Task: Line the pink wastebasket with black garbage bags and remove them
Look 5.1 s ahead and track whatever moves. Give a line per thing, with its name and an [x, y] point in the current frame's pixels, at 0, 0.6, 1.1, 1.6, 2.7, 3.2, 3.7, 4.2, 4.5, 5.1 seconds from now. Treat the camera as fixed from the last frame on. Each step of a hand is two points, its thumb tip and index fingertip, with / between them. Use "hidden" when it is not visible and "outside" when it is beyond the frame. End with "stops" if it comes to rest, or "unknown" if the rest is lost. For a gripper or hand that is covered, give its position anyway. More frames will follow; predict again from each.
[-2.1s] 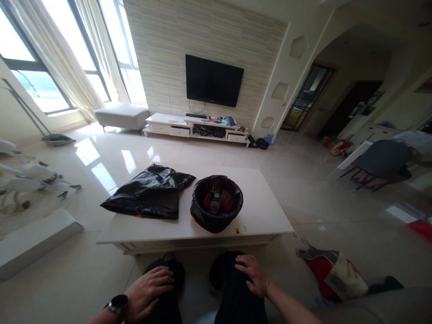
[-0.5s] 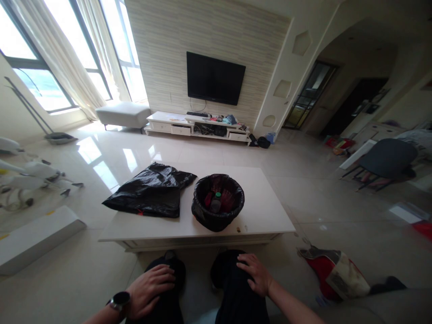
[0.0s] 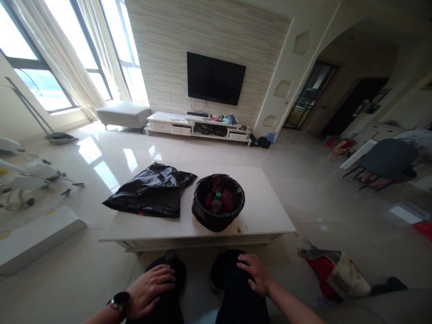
left hand: [160, 300]/[178, 290] [160, 301]/[177, 291] [159, 301]/[178, 290] [160, 301]/[178, 291] [162, 304]/[174, 298] [155, 317]/[170, 305] [161, 313]/[174, 304] [163, 297]/[173, 290] [162, 293]/[172, 287] [157, 299]/[168, 293]
right hand: [247, 284]/[236, 266] [247, 284]/[236, 266] [246, 284]/[236, 266] [247, 284]/[236, 266] [234, 238]/[235, 244] [230, 213]/[232, 217] [224, 226]/[224, 233] [231, 231]/[231, 236] [236, 231]/[239, 233] [244, 219]/[243, 213]

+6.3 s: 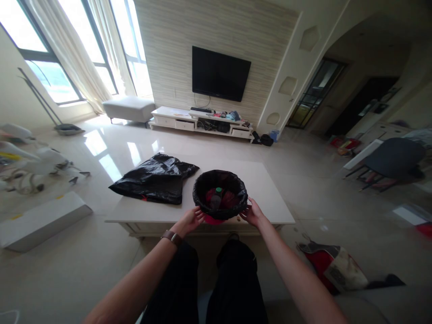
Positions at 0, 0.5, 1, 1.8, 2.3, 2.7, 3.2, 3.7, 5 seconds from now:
black garbage bag with red drawstring: [220, 194] [219, 189] [219, 184] [215, 186] [215, 185] [217, 182] [212, 176] [215, 179] [221, 177]
left hand: [202, 208]/[201, 206] [196, 179]/[192, 179] [196, 154]/[191, 152] [196, 194]/[195, 180] [197, 168]/[194, 166] [197, 157]/[197, 160] [188, 155]/[185, 157] [177, 167]/[177, 162] [211, 130]/[207, 127]
right hand: [247, 198]/[245, 202] [245, 182]/[248, 181] [247, 157]/[249, 154] [237, 196]/[242, 194] [231, 168]/[231, 167] [227, 164]/[230, 162] [234, 151]/[238, 150] [247, 163]/[253, 157] [262, 111]/[262, 110]

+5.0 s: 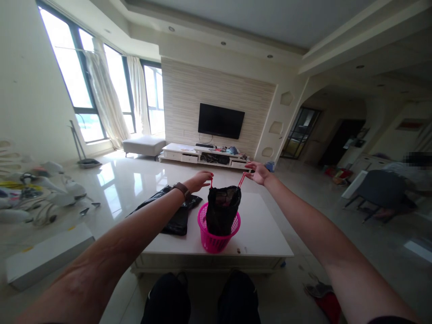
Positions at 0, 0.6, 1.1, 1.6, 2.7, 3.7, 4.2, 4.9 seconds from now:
left hand: [215, 177]/[213, 175] [213, 175]/[207, 172] [218, 173]/[213, 165] [218, 172]/[216, 162] [220, 170]/[211, 160] [211, 180]/[210, 177] [217, 174]/[214, 176] [221, 160]/[219, 160]
right hand: [248, 165]/[248, 164] [244, 182]/[246, 179] [241, 164]/[240, 160] unknown

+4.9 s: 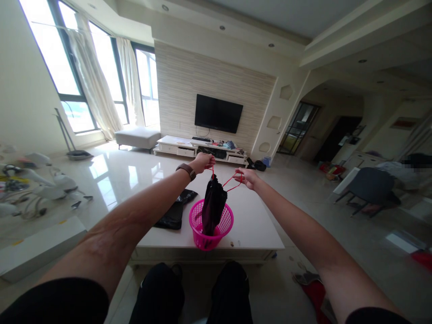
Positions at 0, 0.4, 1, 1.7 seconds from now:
right hand: [238, 169]/[237, 169] [238, 169]/[238, 169] [234, 149]/[231, 150] [226, 163]/[228, 158]

